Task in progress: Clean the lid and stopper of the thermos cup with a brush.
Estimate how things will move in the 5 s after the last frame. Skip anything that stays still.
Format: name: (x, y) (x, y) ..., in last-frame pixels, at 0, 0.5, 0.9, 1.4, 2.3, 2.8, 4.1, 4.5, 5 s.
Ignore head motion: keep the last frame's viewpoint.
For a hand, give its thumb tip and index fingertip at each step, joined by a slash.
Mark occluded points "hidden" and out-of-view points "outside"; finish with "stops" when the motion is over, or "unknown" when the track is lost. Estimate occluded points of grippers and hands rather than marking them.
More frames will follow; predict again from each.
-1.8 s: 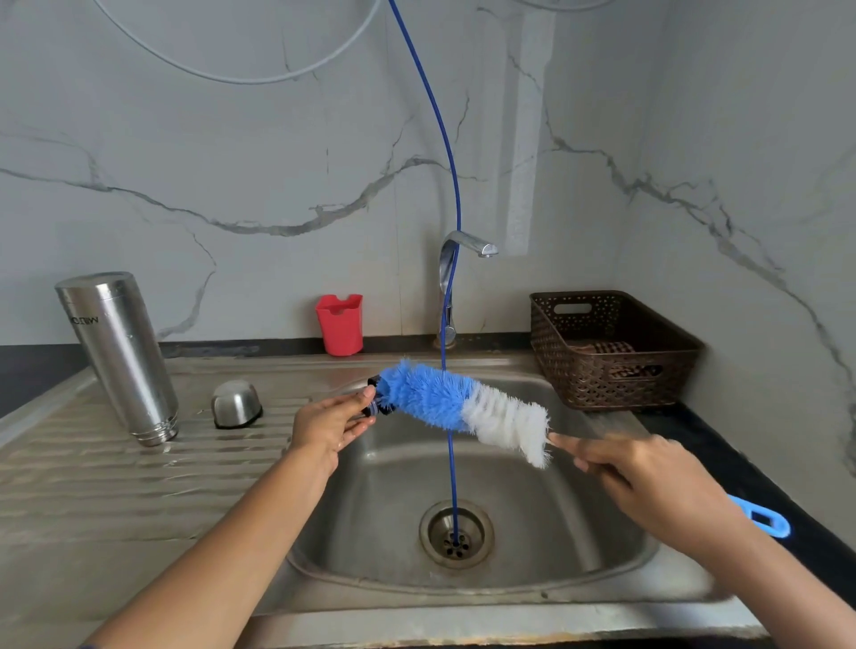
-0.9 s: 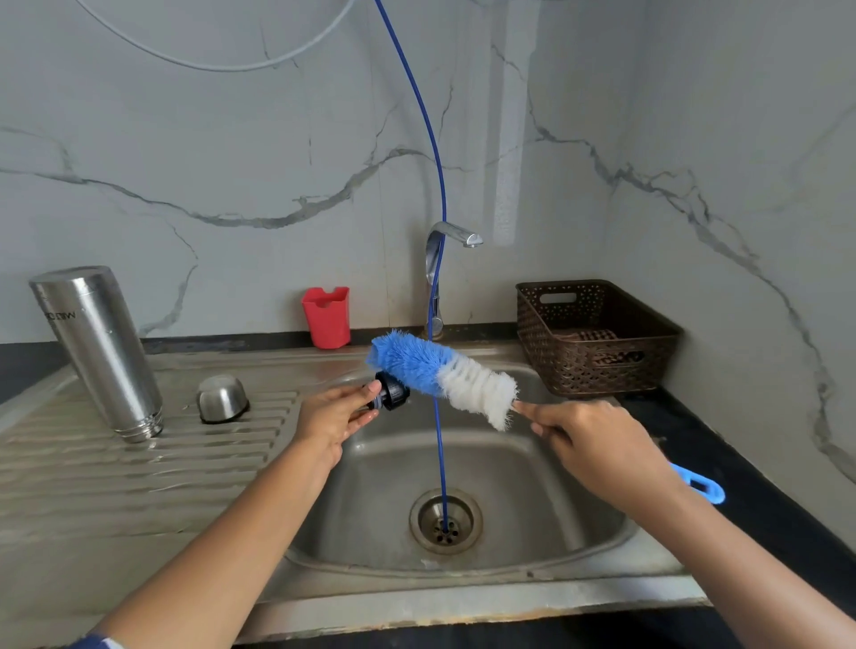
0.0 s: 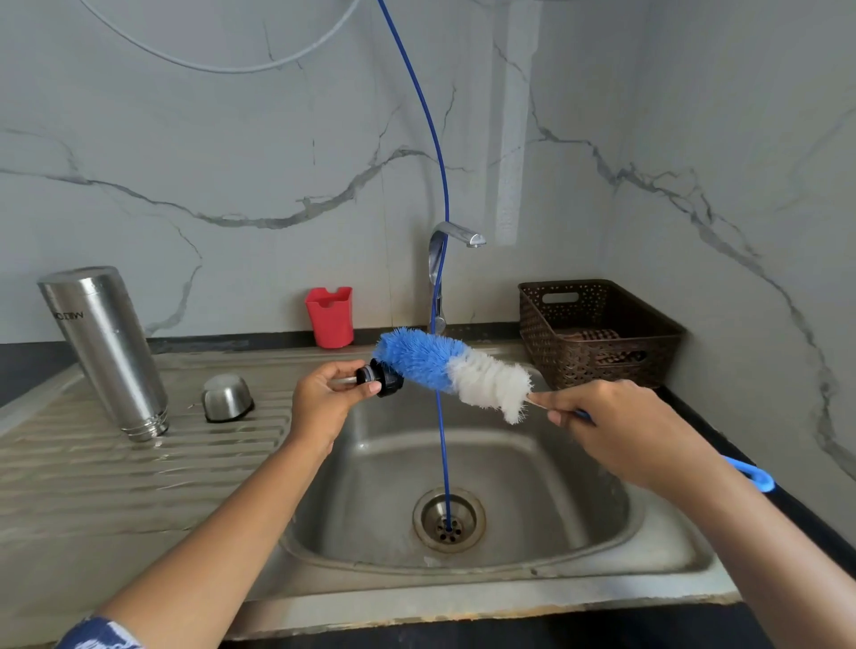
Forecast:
blue and white bottle brush: (491, 383) (459, 371) (479, 384) (450, 377) (451, 401) (453, 409) (462, 389) (455, 384) (449, 366)
black thermos stopper: (383, 377) (376, 366) (363, 363) (364, 362) (364, 347) (362, 356) (385, 373) (375, 373) (372, 361)
left hand: (379, 385)/(365, 363) (367, 366)/(358, 368) (358, 365)/(352, 371) (359, 356)/(362, 366) (358, 363)/(346, 349) (352, 366)/(342, 353) (371, 380)/(386, 383) (363, 379)/(375, 381) (357, 369)/(363, 372)
right hand: (554, 402)/(522, 384) (514, 410)/(487, 387) (530, 420)/(507, 396) (501, 421)/(474, 390) (504, 423)/(482, 421) (507, 435)/(482, 436) (516, 425)/(486, 423) (509, 417)/(481, 419) (495, 405)/(476, 380)

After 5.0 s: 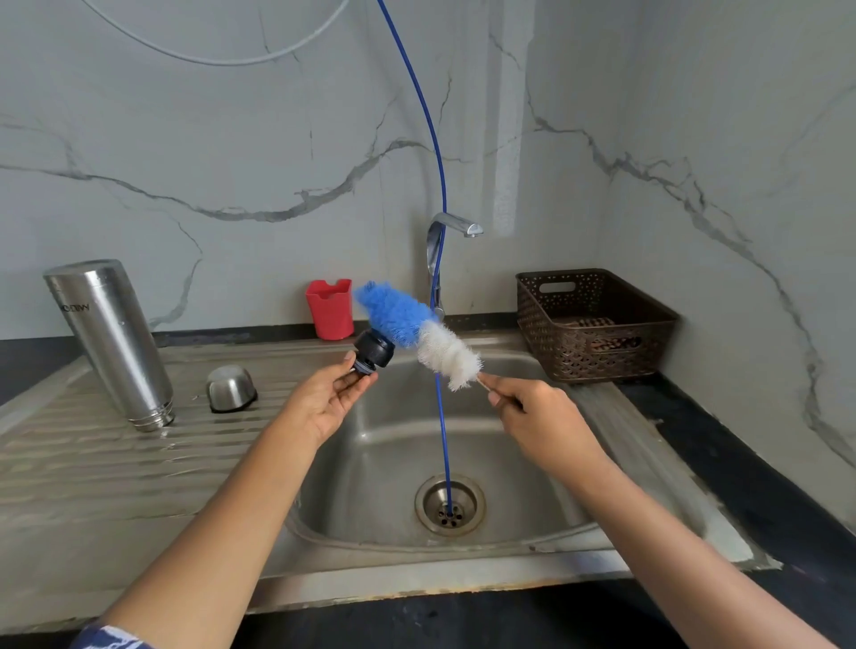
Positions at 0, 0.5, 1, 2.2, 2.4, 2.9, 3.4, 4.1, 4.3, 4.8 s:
blue and white bottle brush: (448, 353) (413, 308) (377, 322) (414, 306) (411, 309) (412, 314) (459, 381) (447, 381) (451, 387) (444, 396)
black thermos stopper: (373, 351) (394, 383) (393, 385) (400, 387) (403, 391) (394, 392) (362, 386) stops
left hand: (359, 358)/(365, 362) (377, 382)/(384, 383) (377, 383)/(382, 383) (391, 393)/(387, 371) (402, 404)/(395, 370) (404, 407)/(394, 377) (375, 395)/(361, 378) stops
right hand: (494, 390)/(474, 367) (410, 368)/(421, 372) (401, 376)/(423, 391) (427, 369)/(423, 381) (428, 371)/(428, 388) (424, 364)/(426, 390) (518, 420)/(483, 389) (506, 414)/(469, 390) (514, 414)/(475, 396) (503, 424)/(465, 404)

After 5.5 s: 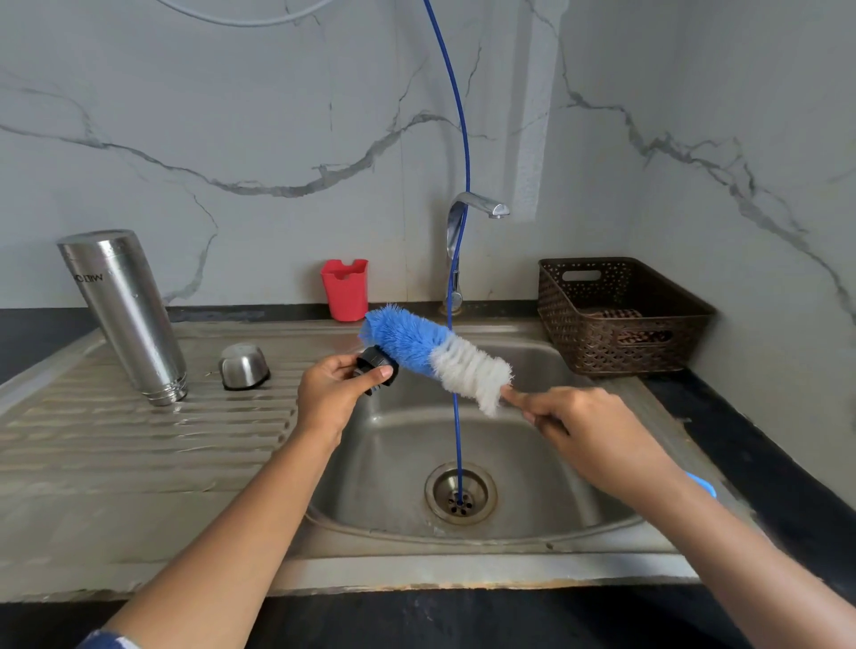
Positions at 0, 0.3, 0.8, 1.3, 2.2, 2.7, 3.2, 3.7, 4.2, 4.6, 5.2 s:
blue and white bottle brush: (472, 371) (472, 367) (506, 337) (419, 282) (466, 372) (462, 373) (449, 361) (501, 362) (451, 388) (453, 382) (447, 381)
black thermos stopper: (377, 365) (386, 367) (375, 367) (400, 361) (360, 360) (366, 361) (383, 361) (358, 350) (353, 342) (373, 346) (369, 351)
left hand: (388, 373)/(367, 361) (397, 372)/(381, 362) (381, 364)/(374, 366) (397, 361)/(400, 355) (366, 361)/(356, 358) (370, 359)/(362, 358) (386, 357)/(382, 360) (356, 355)/(351, 354) (369, 363)/(339, 331) (384, 369)/(359, 338) (360, 347)/(366, 355)
right hand: (532, 411)/(493, 383) (530, 408)/(493, 381) (547, 380)/(522, 355) (417, 344)/(426, 349) (528, 406)/(481, 371) (520, 402)/(477, 367) (524, 451)/(475, 397) (557, 394)/(516, 363) (508, 412)/(479, 395) (509, 411)/(481, 393) (499, 415)/(473, 393)

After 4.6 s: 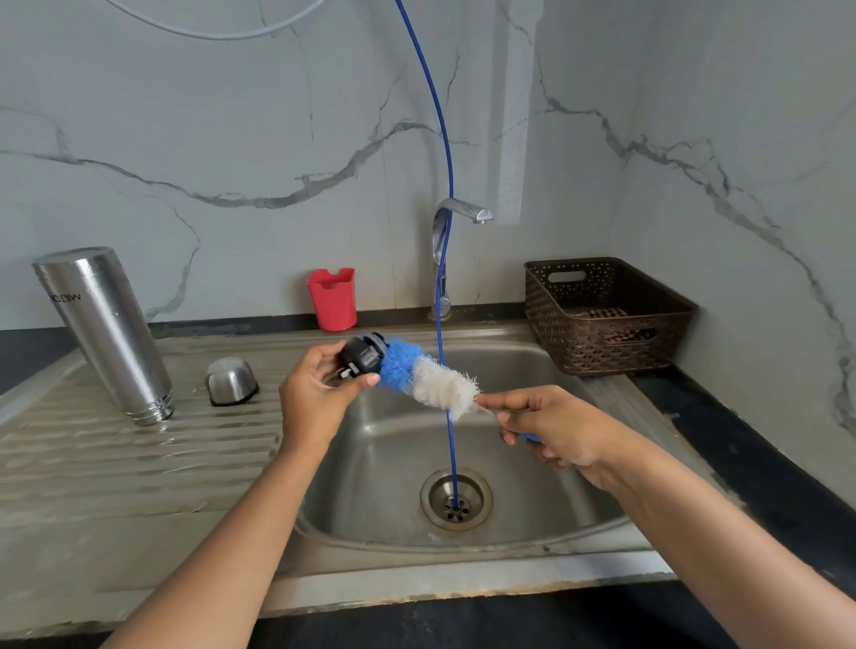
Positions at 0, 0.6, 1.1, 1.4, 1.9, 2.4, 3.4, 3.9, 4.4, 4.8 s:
blue and white bottle brush: (444, 388) (437, 387) (430, 373) (435, 361) (441, 361) (420, 355) (426, 366) (478, 354) (464, 363) (463, 366)
black thermos stopper: (362, 355) (359, 360) (350, 352) (357, 352) (349, 359) (358, 361) (350, 361) (337, 358) (355, 366) (348, 363)
left hand: (374, 377)/(348, 348) (349, 357)/(355, 364) (333, 344)/(359, 358) (346, 342)/(371, 366) (333, 350)/(365, 363) (341, 350)/(362, 359) (336, 349)/(354, 354) (321, 351)/(342, 357) (348, 360)/(350, 360) (347, 363)/(341, 356)
right hand: (500, 414)/(473, 397) (491, 418)/(464, 398) (487, 413)/(460, 390) (485, 402)/(463, 376) (500, 420)/(461, 381) (470, 408)/(438, 381) (477, 417)/(441, 384) (534, 405)/(494, 369) (542, 412)/(491, 380) (539, 405)/(485, 379)

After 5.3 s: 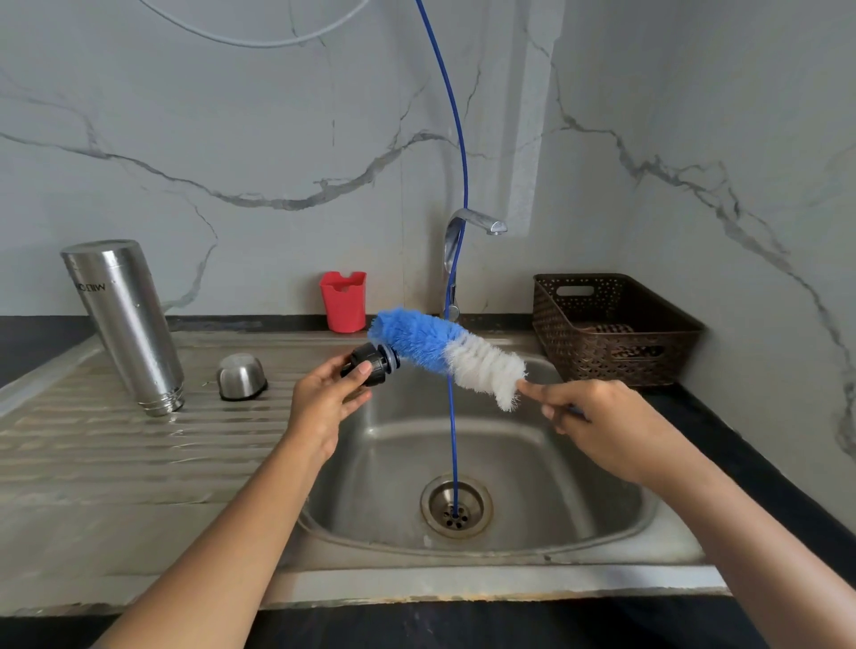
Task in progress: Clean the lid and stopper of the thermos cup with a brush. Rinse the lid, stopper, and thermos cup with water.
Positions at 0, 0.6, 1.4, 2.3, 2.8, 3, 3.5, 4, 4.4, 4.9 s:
blue and white bottle brush: (486, 368) (464, 360) (355, 196) (341, 244) (350, 242) stops
black thermos stopper: (372, 363) (308, 343) (252, 319) (252, 321) (256, 322) (255, 323) (278, 327) (280, 329) (284, 329) (313, 337)
left hand: (367, 368)/(361, 355) (309, 350)/(298, 343) (242, 321)/(253, 323) (237, 328)/(253, 325) (241, 328)/(259, 326) (241, 327)/(258, 326) (263, 328)/(281, 329) (265, 332)/(281, 331) (269, 331)/(284, 331) (301, 338)/(311, 340)
right hand: (547, 402)/(510, 375) (523, 396)/(493, 376) (382, 144)/(382, 146) (348, 199)/(352, 201) (354, 196)/(344, 197) (348, 190)/(334, 189) (416, 323)/(423, 302) (449, 310)/(457, 295) (447, 325)/(447, 308) (386, 334)/(397, 323)

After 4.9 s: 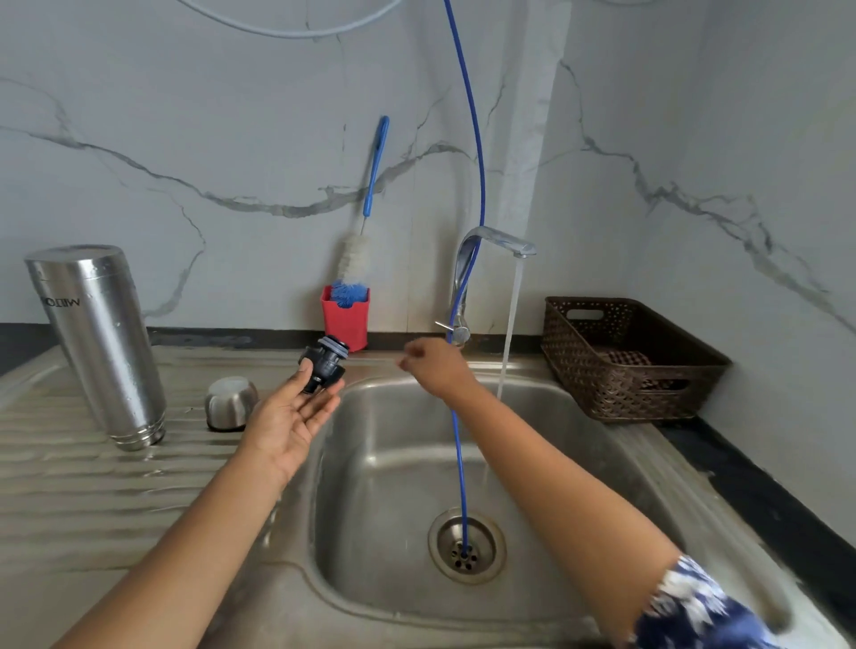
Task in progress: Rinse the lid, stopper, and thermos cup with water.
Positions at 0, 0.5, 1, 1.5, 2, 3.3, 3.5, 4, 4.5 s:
black thermos stopper: (324, 363) (443, 394) (502, 399) (502, 399) (501, 405) (516, 410) (502, 411) (505, 408) (495, 403)
left hand: (311, 364)/(321, 366) (432, 379)/(445, 401) (432, 414)/(430, 418) (419, 420)/(420, 424) (424, 431)/(420, 431) (438, 462)/(428, 448) stops
right hand: (399, 358)/(408, 345) (445, 411)/(439, 371) (489, 408)/(499, 390) (492, 404)/(503, 390) (494, 422)/(504, 393) (502, 427)/(508, 406) (489, 426)/(502, 404) (493, 424)/(502, 392) (485, 420)/(497, 390)

